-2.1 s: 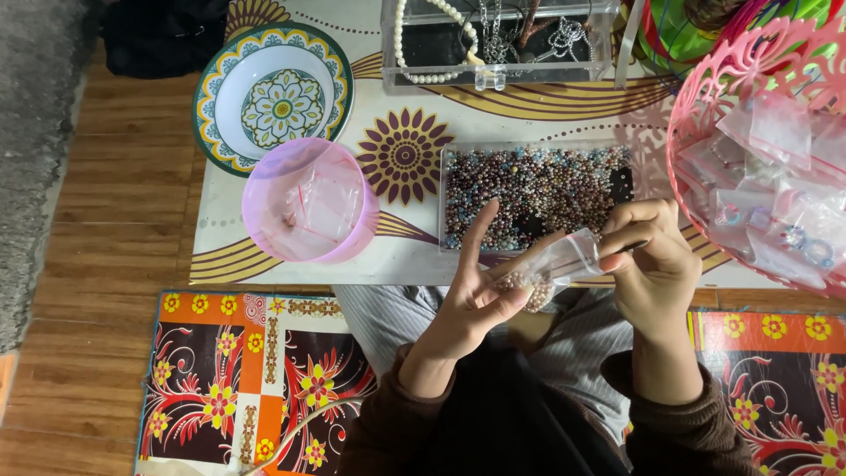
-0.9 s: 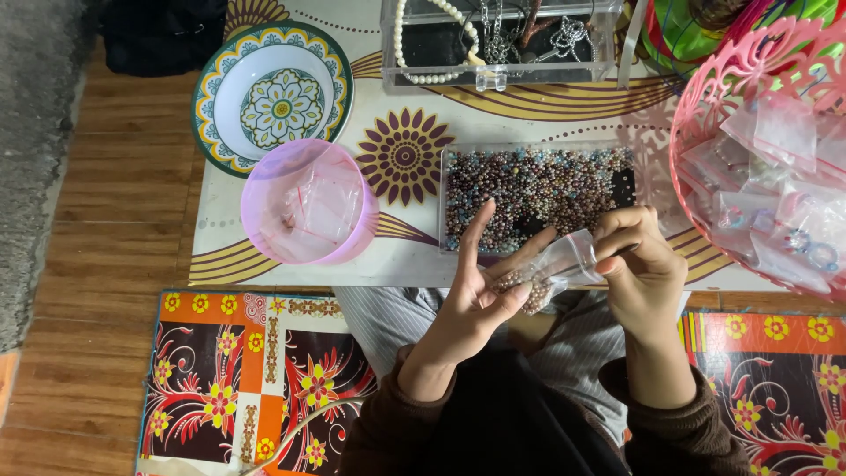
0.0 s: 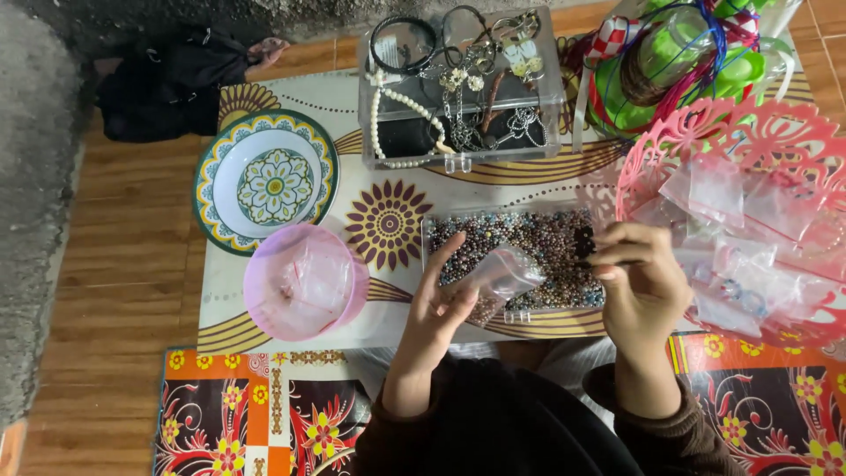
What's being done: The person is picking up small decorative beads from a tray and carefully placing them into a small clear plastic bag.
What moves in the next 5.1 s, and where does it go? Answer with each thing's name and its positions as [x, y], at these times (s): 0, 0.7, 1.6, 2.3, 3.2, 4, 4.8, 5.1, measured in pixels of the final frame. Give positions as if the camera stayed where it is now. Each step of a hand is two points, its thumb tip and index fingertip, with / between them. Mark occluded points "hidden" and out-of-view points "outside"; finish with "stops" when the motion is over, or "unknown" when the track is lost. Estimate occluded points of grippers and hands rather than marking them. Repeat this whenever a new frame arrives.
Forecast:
small clear zip bag with beads: [500, 279] [525, 257] [465, 250] [490, 246] [503, 258] [513, 261] stops
thin metal tweezers: [592, 258] [555, 249] [593, 284] [546, 276] [544, 266] [574, 251] [536, 266] [567, 257]
left hand: [482, 297]/[463, 235] [547, 312]/[510, 227] [433, 280]/[477, 205] [501, 265]/[502, 213] [531, 287]/[518, 228] [538, 288]/[528, 230] stops
right hand: [592, 262]/[597, 260] [542, 244]/[548, 242] [598, 284]/[598, 281] [538, 274]/[538, 270] [540, 267]/[542, 262] [592, 249]/[592, 249] [531, 267]/[537, 261] [578, 250]/[579, 255]

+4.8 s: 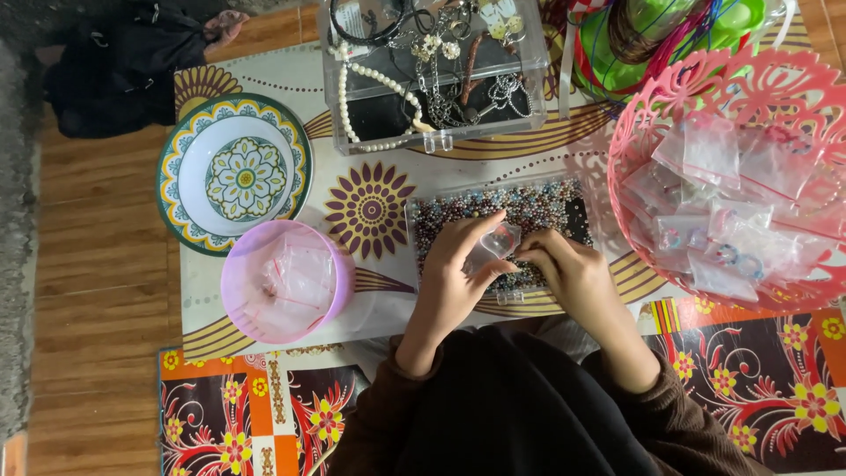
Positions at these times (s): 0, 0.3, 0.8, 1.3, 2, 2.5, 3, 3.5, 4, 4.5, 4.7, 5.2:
small clear zip bag with beads: [493, 246] [497, 250] [495, 242] [499, 252] [479, 253] [482, 260] stops
thin metal tweezers: [524, 251] [555, 244] [525, 246] [544, 240] [514, 252] [527, 251] [518, 255] [530, 245] [511, 250] [530, 247] [516, 252] [538, 242]
left hand: [524, 271]/[506, 211] [524, 274]/[509, 215] [524, 270]/[504, 211] [523, 277]/[513, 219] [502, 280]/[492, 220] [503, 284]/[497, 230] stops
right hand: [519, 253]/[525, 245] [566, 237]/[568, 240] [522, 246]/[528, 242] [553, 234]/[555, 237] [513, 250]/[517, 246] [530, 244]/[535, 248] [512, 255]/[516, 249] [536, 242]/[542, 242] [510, 247]/[512, 244] [536, 240]/[542, 240] [515, 253]/[522, 247] [542, 233]/[545, 237]

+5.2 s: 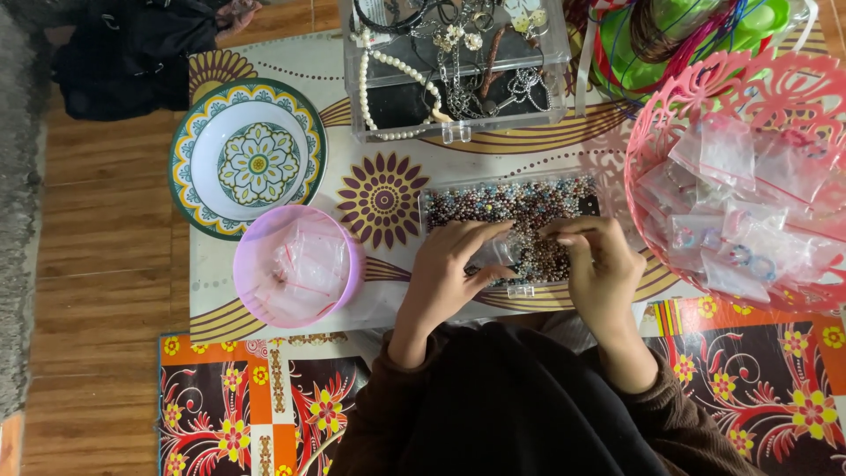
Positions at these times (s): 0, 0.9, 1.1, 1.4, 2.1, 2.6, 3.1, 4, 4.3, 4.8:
small clear zip bag with beads: [498, 250] [498, 250] [495, 248] [493, 248] [480, 247] [494, 252] stops
thin metal tweezers: [554, 235] [549, 239] [545, 232] [521, 239] [564, 233] [544, 244] [534, 252] [536, 248] [546, 244] [535, 250]
left hand: [517, 274]/[512, 223] [517, 272]/[512, 223] [516, 271]/[510, 222] [517, 270]/[511, 219] [513, 275]/[493, 219] [516, 279]/[509, 224] stops
right hand: [559, 226]/[562, 230] [550, 228]/[557, 230] [545, 223]/[552, 225] [518, 238]/[524, 236] [557, 225]/[568, 226] [537, 243]/[544, 239] [532, 251]/[535, 247] [534, 249]/[538, 245] [545, 239]/[546, 240] [530, 250]/[538, 244]

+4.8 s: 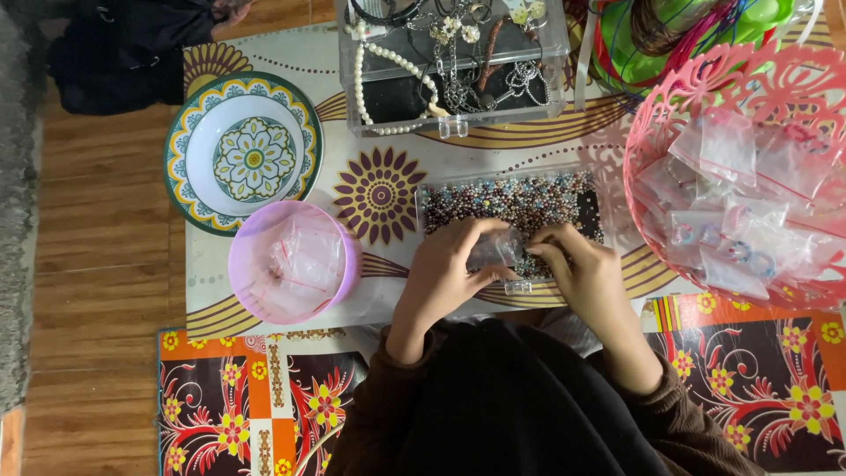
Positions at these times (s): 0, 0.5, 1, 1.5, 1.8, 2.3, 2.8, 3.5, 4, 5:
small clear zip bag with beads: [493, 250] [493, 250] [495, 248] [495, 247] [488, 236] [488, 237] [488, 241] stops
thin metal tweezers: [533, 246] [541, 239] [536, 243] [539, 228] [521, 227] [521, 229] [528, 220] [521, 225] [514, 222] [515, 226]
left hand: [521, 276]/[505, 223] [518, 274]/[507, 223] [521, 274]/[505, 223] [518, 271]/[504, 221] [509, 253]/[492, 214] [510, 254]/[493, 215] [508, 262]/[491, 217] [505, 257]/[486, 210] stops
right hand: [528, 246]/[536, 240] [538, 235]/[543, 233] [534, 243]/[539, 239] [540, 219]/[545, 219] [520, 226]/[527, 223] [518, 229]/[524, 229] [532, 211]/[535, 213] [525, 216]/[529, 220] [512, 223]/[519, 220] [510, 225]/[516, 222]

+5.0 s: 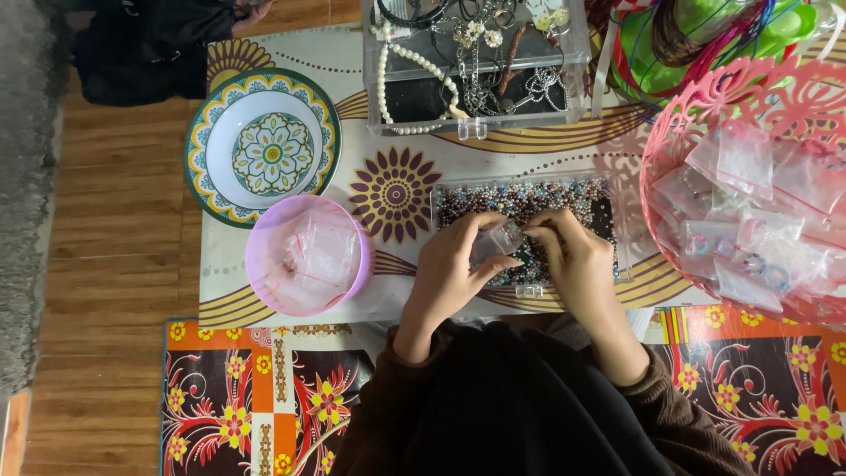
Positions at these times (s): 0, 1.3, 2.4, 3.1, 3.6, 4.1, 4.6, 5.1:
small clear zip bag with beads: [497, 241] [494, 240] [492, 239] [506, 247] [513, 247] [515, 247] stops
thin metal tweezers: [530, 229] [551, 226] [524, 226] [568, 220] [567, 236] [560, 244] [575, 246] [557, 239]
left hand: [523, 263]/[501, 217] [522, 262]/[502, 216] [519, 259]/[498, 216] [525, 266]/[512, 227] [534, 268]/[522, 223] [536, 269]/[525, 224] [538, 271]/[527, 224] [538, 276]/[526, 228]
right hand: [526, 228]/[531, 226] [558, 218]/[560, 222] [517, 226]/[526, 224] [570, 217]/[579, 213] [566, 235]/[573, 231] [559, 241]/[565, 239] [572, 238]/[579, 243] [562, 234]/[561, 240]

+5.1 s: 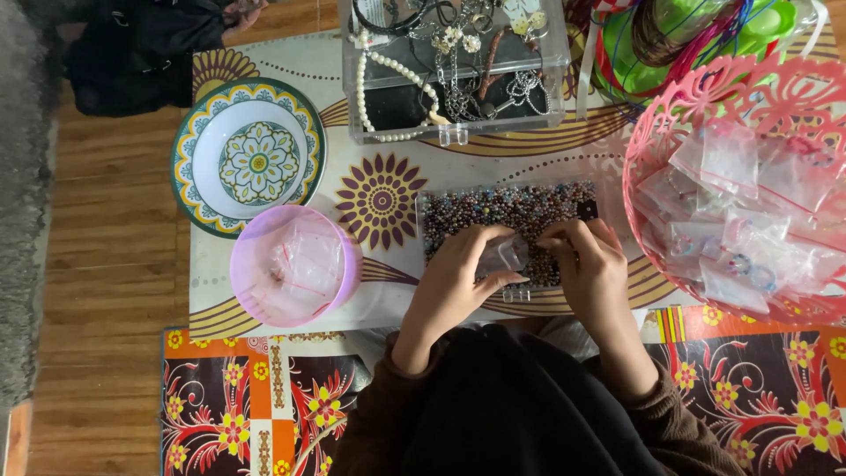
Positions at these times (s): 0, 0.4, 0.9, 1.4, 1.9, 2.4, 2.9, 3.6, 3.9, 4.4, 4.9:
small clear zip bag with beads: [502, 257] [503, 257] [503, 257] [501, 255] [486, 244] stops
thin metal tweezers: [542, 241] [544, 239] [541, 241] [550, 243] [531, 231] [532, 231] [526, 228] [536, 227] [527, 228] [527, 228] [537, 226]
left hand: [523, 279]/[510, 231] [521, 278]/[510, 230] [523, 280]/[510, 231] [522, 278]/[511, 230] [510, 259]/[492, 221] stops
right hand: [546, 236]/[546, 242] [552, 232]/[549, 239] [542, 235]/[547, 240] [554, 232]/[554, 244] [540, 224]/[540, 231] [540, 222]/[539, 232] [529, 224]/[534, 227] [543, 220]/[545, 227] [532, 221]/[534, 228] [528, 221]/[534, 227] [538, 218]/[544, 220]

